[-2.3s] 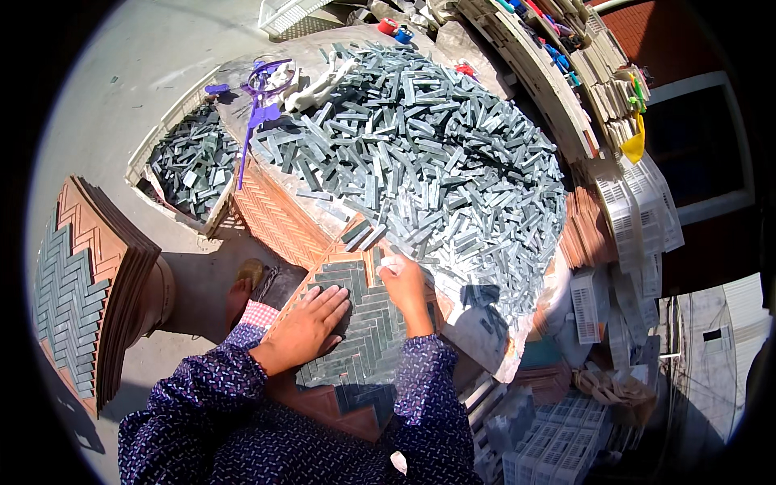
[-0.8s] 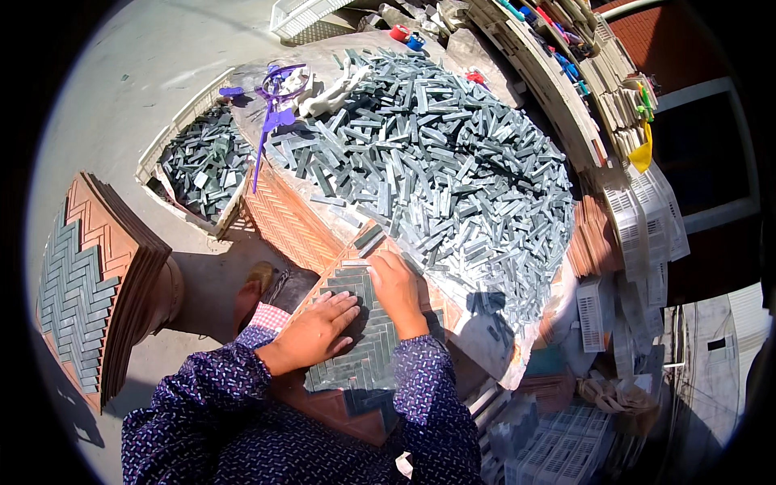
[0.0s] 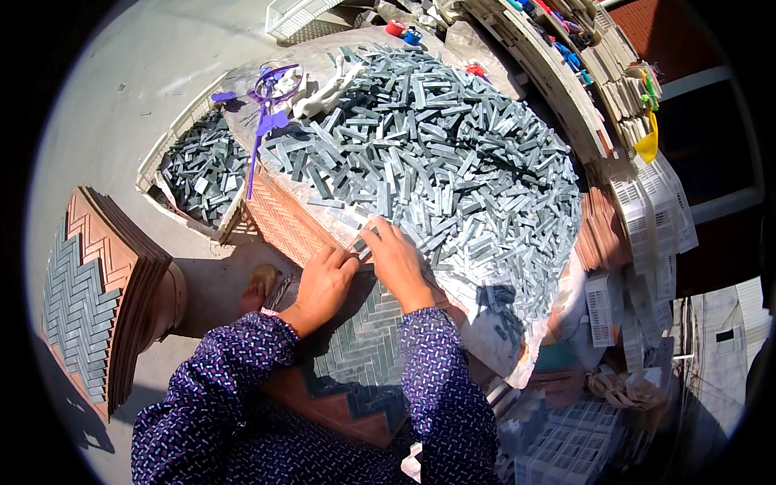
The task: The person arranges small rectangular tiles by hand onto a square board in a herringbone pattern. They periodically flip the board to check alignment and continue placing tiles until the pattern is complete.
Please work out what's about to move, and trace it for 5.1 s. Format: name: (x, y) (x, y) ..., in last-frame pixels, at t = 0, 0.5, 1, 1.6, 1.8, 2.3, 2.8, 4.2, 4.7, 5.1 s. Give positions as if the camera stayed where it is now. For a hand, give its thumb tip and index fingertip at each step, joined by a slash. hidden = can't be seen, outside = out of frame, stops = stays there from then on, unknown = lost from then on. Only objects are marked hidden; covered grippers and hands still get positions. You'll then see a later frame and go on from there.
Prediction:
orange herringbone mold board: (358, 343) (365, 335) (385, 331) (371, 329) (372, 330) (383, 327) (424, 336) (427, 345) (430, 347) (419, 346)
small gray rectangular tile: hidden (398, 246) (435, 240) (374, 249) (385, 248) (386, 244) (415, 245) hidden hidden hidden
left hand: (348, 272)/(351, 265) (347, 270)/(364, 256) (393, 294)/(404, 254) (371, 294)/(379, 270) (368, 259)/(376, 242) (377, 253)/(380, 242) (403, 254)/(408, 250) (426, 307)/(440, 258) (428, 281)/(436, 237) (421, 308)/(425, 254)
right hand: (374, 248)/(366, 232) (403, 253)/(406, 242) (421, 244)/(428, 235) (396, 251)/(396, 234) (404, 261)/(409, 250) (448, 297)/(453, 285) (464, 361)/(467, 353) (457, 377)/(461, 368) (460, 380)/(464, 371) (461, 279)/(473, 264)

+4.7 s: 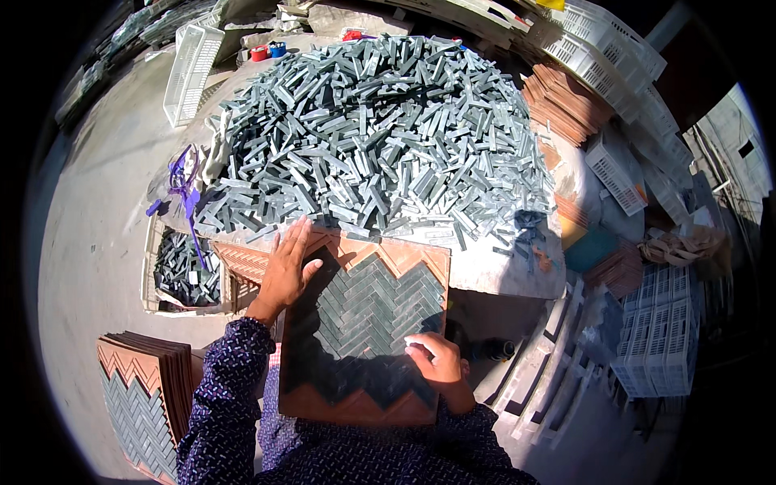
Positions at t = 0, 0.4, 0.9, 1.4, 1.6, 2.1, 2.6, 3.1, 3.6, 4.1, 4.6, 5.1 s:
orange herringbone mold board: (366, 327) (354, 330) (355, 326) (359, 333) (346, 337) (317, 357) (301, 360) (303, 349) (308, 353) (320, 356) (321, 353) (326, 363)
orange herringbone mold board: (242, 263) (242, 263) (242, 263) (242, 263) (242, 263) (242, 263) (242, 263) (243, 282) (247, 292) (226, 341) (220, 324) (169, 317)
left hand: (329, 269)/(315, 227) (334, 297)/(311, 248) (332, 297)/(310, 251) (336, 301)/(316, 252) (328, 306)/(306, 258) (301, 324)/(278, 279) (234, 311)/(234, 305) (254, 298)/(250, 278) (239, 291)/(237, 291) (210, 322)/(206, 321) (188, 321)/(185, 323) (112, 330)/(112, 330)
right hand: (409, 349)/(409, 339) (357, 251)/(357, 230) (411, 211)/(418, 190) (348, 253)/(339, 229) (338, 240)/(324, 220) (345, 262)/(338, 241) (332, 296)/(334, 263) (321, 319)/(324, 291) (329, 318)/(331, 292) (340, 321)/(344, 297) (343, 317)/(347, 294) (351, 323)/(356, 302)

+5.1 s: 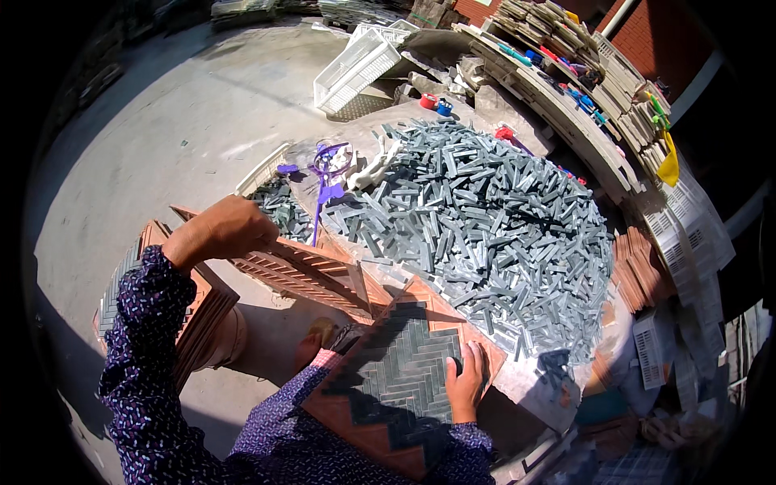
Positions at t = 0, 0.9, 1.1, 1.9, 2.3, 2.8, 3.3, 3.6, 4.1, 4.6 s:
orange herringbone mold board: (297, 267) (548, 356) (547, 389) (434, 390) (427, 380) (433, 375) (430, 380) (427, 382) (421, 385) (418, 379)
left hand: (260, 241)/(258, 240) outside outside (384, 398)/(384, 369) (376, 386)/(379, 360) (376, 383)/(380, 364) (456, 311)/(466, 290) (459, 312)/(468, 291) (454, 318)/(462, 296) (427, 316)/(420, 315)
right hand: (451, 359)/(464, 345) (470, 384)/(447, 369) (499, 392)/(480, 380) (505, 432)/(500, 429) (486, 425)/(500, 416) (490, 421)/(497, 414) (516, 355)/(528, 342) (515, 354)/(529, 344) (511, 356)/(524, 345) (506, 375)/(508, 377)

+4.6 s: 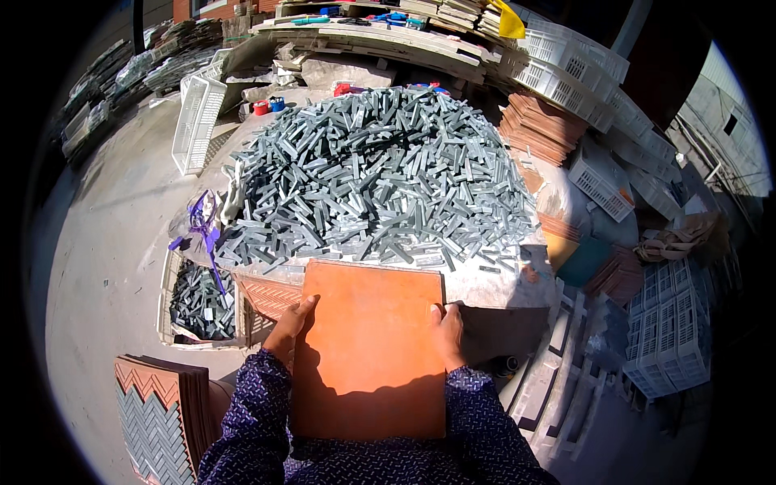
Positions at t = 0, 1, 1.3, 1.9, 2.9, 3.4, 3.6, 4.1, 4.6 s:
orange herringbone mold board: (370, 352) (393, 326) (412, 334) (396, 335) (376, 352) (366, 351) (368, 350) (369, 352) (364, 366)
left hand: (310, 299)/(314, 300) (387, 288)/(384, 280) (423, 294)/(416, 296) (387, 280)/(385, 286) (307, 289)/(317, 297) (310, 301)/(316, 307) (312, 295)/(317, 302) (311, 338)/(317, 339) (299, 356)/(308, 354)
right hand: (427, 306)/(436, 305) (497, 283)/(485, 298) (516, 296)/(506, 311) (483, 291)/(487, 295) (419, 325)/(420, 321) (387, 288)/(397, 277) (384, 289)/(398, 272) (410, 338)/(408, 338) (394, 376)/(389, 367)

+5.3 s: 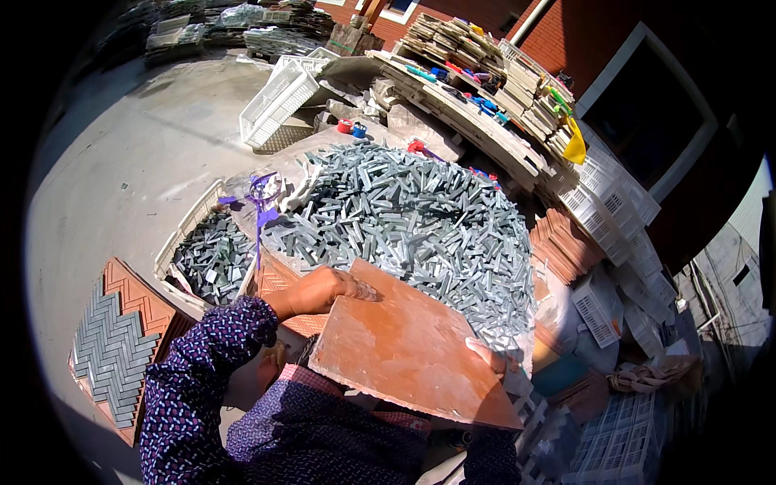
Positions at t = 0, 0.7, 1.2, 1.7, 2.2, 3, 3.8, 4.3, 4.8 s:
orange herringbone mold board: (410, 346) (370, 346) (375, 340) (378, 342) (441, 253) (468, 231) (472, 253) (469, 260) (469, 260)
left hand: (353, 307)/(373, 296) (326, 319)/(344, 310) (335, 315)/(351, 305) (331, 354)/(329, 323) (382, 214)/(384, 186) (266, 318)/(268, 316) (314, 321)/(317, 309) (364, 325)/(363, 293) (368, 320)/(371, 293)
right hand: (468, 356)/(467, 343) (423, 365)/(419, 352) (406, 358)/(427, 339) (421, 400)/(429, 383) (465, 311)/(482, 298) (480, 265)/(467, 264) (474, 297)/(486, 296) (424, 296)/(446, 283) (355, 336)/(377, 303)

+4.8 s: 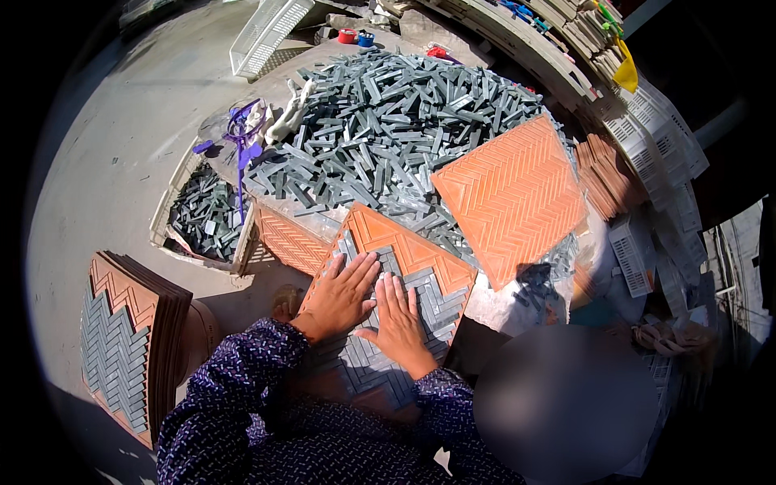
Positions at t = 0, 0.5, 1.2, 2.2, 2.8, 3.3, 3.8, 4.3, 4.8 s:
small gray rectangular tile: hidden hidden hidden hidden (449, 285) (438, 275) (456, 397) (451, 401) (461, 392)
left hand: (370, 305)/(372, 266) (393, 325)/(397, 282) (407, 331)/(415, 290) (347, 362)/(330, 320) (327, 365)/(314, 317) (327, 354)/(313, 309) (347, 355)/(329, 313) (362, 359)/(343, 318) (367, 356)/(347, 314)

